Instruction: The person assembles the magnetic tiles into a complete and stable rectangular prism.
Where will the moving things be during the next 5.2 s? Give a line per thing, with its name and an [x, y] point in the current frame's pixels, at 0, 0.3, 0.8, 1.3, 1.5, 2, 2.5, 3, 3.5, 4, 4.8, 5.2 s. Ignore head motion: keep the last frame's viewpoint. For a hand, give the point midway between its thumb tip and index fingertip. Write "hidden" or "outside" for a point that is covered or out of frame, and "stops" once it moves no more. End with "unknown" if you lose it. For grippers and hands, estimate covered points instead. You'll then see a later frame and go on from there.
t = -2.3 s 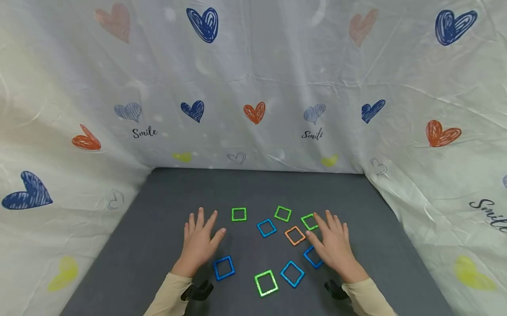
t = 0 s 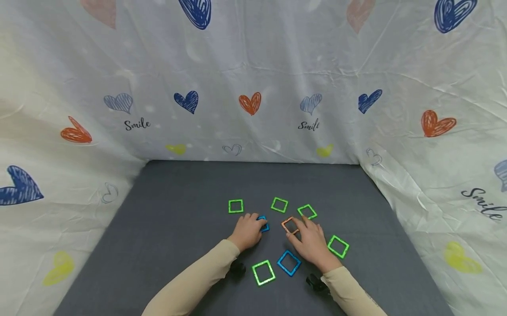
light blue square tile: [261, 224] [254, 227] [245, 230] stops
orange square tile: [292, 226] [292, 226] [292, 226] [292, 226] [290, 226] [286, 224] [276, 224] [265, 227] [260, 228] stops
left hand: [262, 226] [254, 229] [243, 233] stops
right hand: [289, 227] [288, 228] [288, 227] [288, 226] [286, 227] [282, 226] [271, 228] [261, 232] [256, 232] stops

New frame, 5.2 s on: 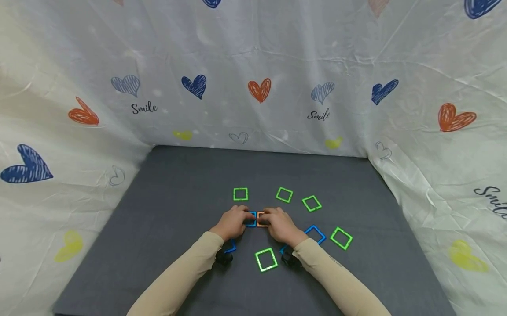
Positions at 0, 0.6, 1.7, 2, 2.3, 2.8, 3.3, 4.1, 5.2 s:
green square tile: [241, 194] [241, 194] [241, 194] [241, 194] [241, 194] [242, 193] [241, 195] [235, 202] [239, 214]
left hand: [248, 222] [248, 222] [250, 220] [247, 205] [245, 196] [247, 199] [245, 199] [239, 202] [240, 216]

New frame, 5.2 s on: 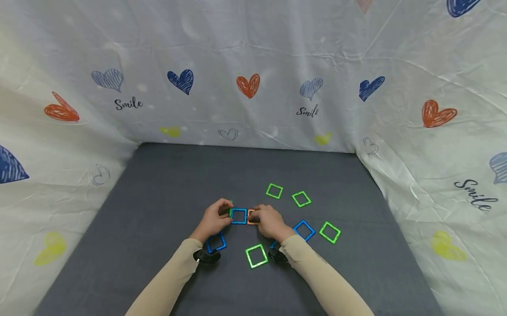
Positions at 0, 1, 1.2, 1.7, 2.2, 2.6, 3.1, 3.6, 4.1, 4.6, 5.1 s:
right hand: [252, 222] [252, 221] [252, 221] [252, 221] [253, 221] [251, 219] [263, 195] [269, 191] [269, 193] [268, 194] [273, 186]

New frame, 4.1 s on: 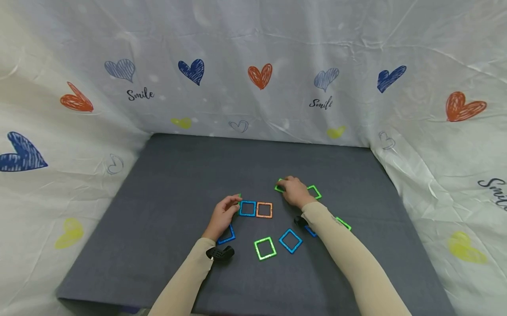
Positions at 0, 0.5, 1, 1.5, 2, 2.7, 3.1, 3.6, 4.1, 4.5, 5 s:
green square tile: [283, 186] [282, 187] [287, 184] [287, 181] [265, 186] [251, 192] [247, 195] stops
right hand: [279, 187] [278, 188] [283, 180] [285, 176] [263, 180] [248, 188] [246, 191] stops

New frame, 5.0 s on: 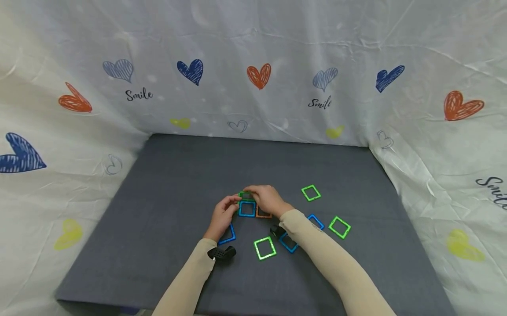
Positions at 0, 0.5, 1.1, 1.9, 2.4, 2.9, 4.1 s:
green square tile: [311, 192] [311, 192] [311, 192] [310, 192] [313, 189] [316, 188] [273, 192]
right hand: [244, 192] [259, 185] [299, 184] [303, 191] [309, 184] [316, 181] [272, 187]

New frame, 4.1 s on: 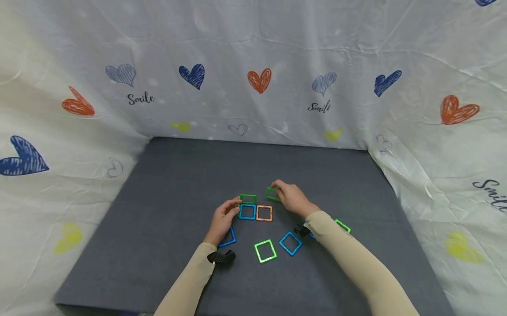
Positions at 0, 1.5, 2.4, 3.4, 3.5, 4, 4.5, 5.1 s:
light blue square tile: [247, 212] [247, 212] [247, 212] [247, 212] [247, 212] [247, 212] [249, 205] [258, 200]
green square tile: [239, 206] [239, 207] [238, 206] [238, 206] [238, 206] [238, 205] [245, 194] [258, 189]
green square tile: [248, 199] [248, 199] [248, 199] [248, 199] [248, 199] [248, 199] [257, 195] [267, 195]
green square tile: [273, 194] [264, 200] [264, 201] [264, 201] [264, 200] [264, 201] [269, 206] [271, 210]
left hand: [238, 205] [238, 205] [237, 202] [229, 217] [230, 218] [236, 220] [236, 211] [240, 201]
right hand: [272, 189] [262, 197] [261, 197] [256, 191] [255, 193] [255, 195] [262, 197] [268, 206]

